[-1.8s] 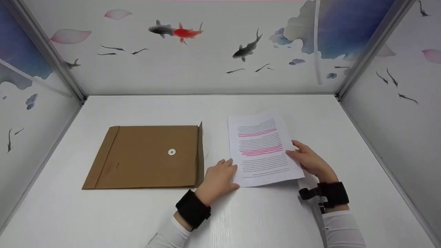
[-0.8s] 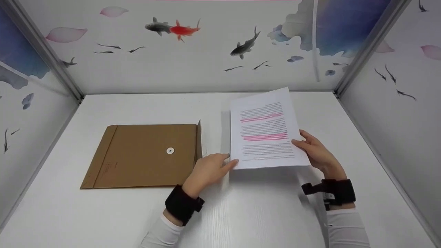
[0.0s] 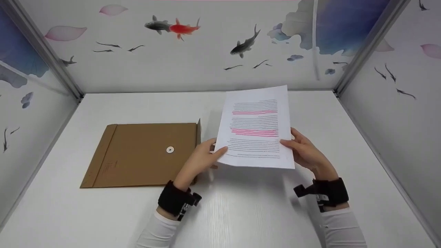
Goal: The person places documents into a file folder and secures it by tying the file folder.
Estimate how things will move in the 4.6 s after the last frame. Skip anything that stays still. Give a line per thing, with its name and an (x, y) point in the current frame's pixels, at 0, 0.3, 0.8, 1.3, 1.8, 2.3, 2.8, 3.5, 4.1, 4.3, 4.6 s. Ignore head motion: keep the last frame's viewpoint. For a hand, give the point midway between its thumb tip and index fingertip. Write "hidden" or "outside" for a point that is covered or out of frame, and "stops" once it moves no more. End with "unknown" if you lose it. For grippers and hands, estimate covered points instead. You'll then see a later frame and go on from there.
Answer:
white printed documents with pink highlighting: (256, 128) (253, 128) (250, 128) (250, 135) (249, 144) (247, 153) (246, 153) (248, 139) (245, 131) stops
left hand: (230, 146) (226, 142) (222, 138) (218, 141) (212, 145) (208, 150) (207, 150) (205, 133) (218, 136) stops
right hand: (282, 134) (277, 135) (276, 135) (282, 132) (289, 132) (290, 129) (288, 133) (297, 126) stops

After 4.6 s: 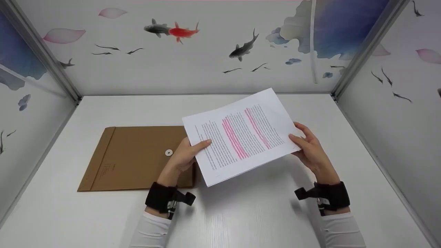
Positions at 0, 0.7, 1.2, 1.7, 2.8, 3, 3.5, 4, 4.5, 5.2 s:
white printed documents with pink highlighting: (241, 136) (238, 147) (241, 152) (240, 152) (245, 144) (244, 143) (244, 146) (241, 151) (240, 151) (237, 151)
left hand: (215, 139) (209, 144) (211, 147) (210, 147) (192, 146) (194, 151) (198, 162) (197, 163) (193, 160) (193, 155)
right hand: (292, 129) (286, 138) (277, 143) (273, 147) (276, 138) (276, 138) (274, 141) (271, 148) (270, 149) (266, 151)

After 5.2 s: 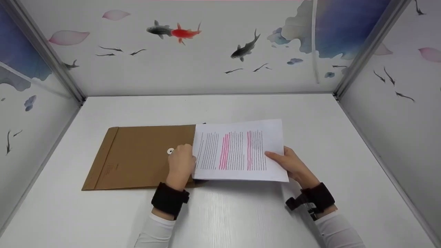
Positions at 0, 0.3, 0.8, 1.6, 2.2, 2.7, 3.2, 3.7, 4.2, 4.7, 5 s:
white printed documents with pink highlighting: (238, 151) (239, 152) (234, 151) (219, 150) (207, 150) (200, 150) (206, 150) stops
right hand: (268, 151) (268, 152) (264, 150) (248, 147) (235, 146) (226, 147) (220, 147) (217, 148) (215, 149) (215, 148) (218, 147)

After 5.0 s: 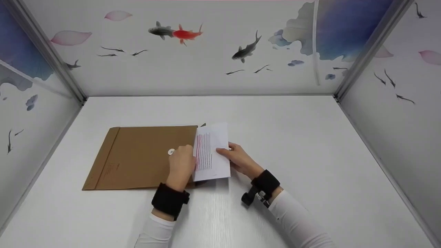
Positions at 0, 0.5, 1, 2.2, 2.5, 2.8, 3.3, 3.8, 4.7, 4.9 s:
white printed documents with pink highlighting: (209, 152) (209, 151) (210, 152) (205, 153) (204, 152) (203, 152) (203, 152) (201, 153) (197, 151) (196, 150)
right hand: (219, 148) (226, 150) (229, 155) (217, 154) (214, 154) (212, 154) (210, 156) (208, 159) (199, 157) (198, 156)

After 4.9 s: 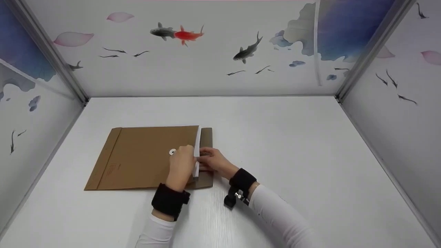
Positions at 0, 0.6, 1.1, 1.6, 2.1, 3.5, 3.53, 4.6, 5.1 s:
left hand: (197, 156) (196, 156) (195, 156) (195, 156) (195, 157) (198, 160) (198, 160) (193, 165) (188, 169)
right hand: (199, 157) (197, 156) (195, 159) (194, 158) (194, 159) (211, 157) (212, 157) (207, 170) (201, 177)

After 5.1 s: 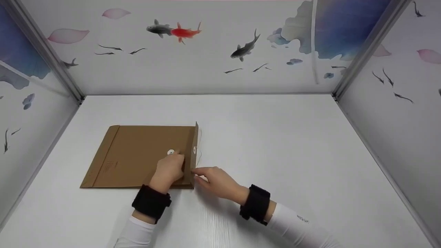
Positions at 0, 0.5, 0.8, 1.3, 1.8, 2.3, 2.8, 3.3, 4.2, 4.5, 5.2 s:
brown string-tie file folder: (145, 156) (144, 156) (144, 156) (143, 156) (144, 156) (144, 156) (147, 159) (152, 166) (194, 182) (206, 183) (228, 181)
left hand: (185, 167) (181, 166) (179, 164) (179, 155) (189, 143) (192, 139) (192, 138) (192, 138) (202, 140) (207, 143) (213, 150)
right hand: (198, 175) (191, 180) (191, 183) (193, 183) (194, 183) (194, 184) (197, 182) (212, 176) (239, 158) (245, 153) (250, 144)

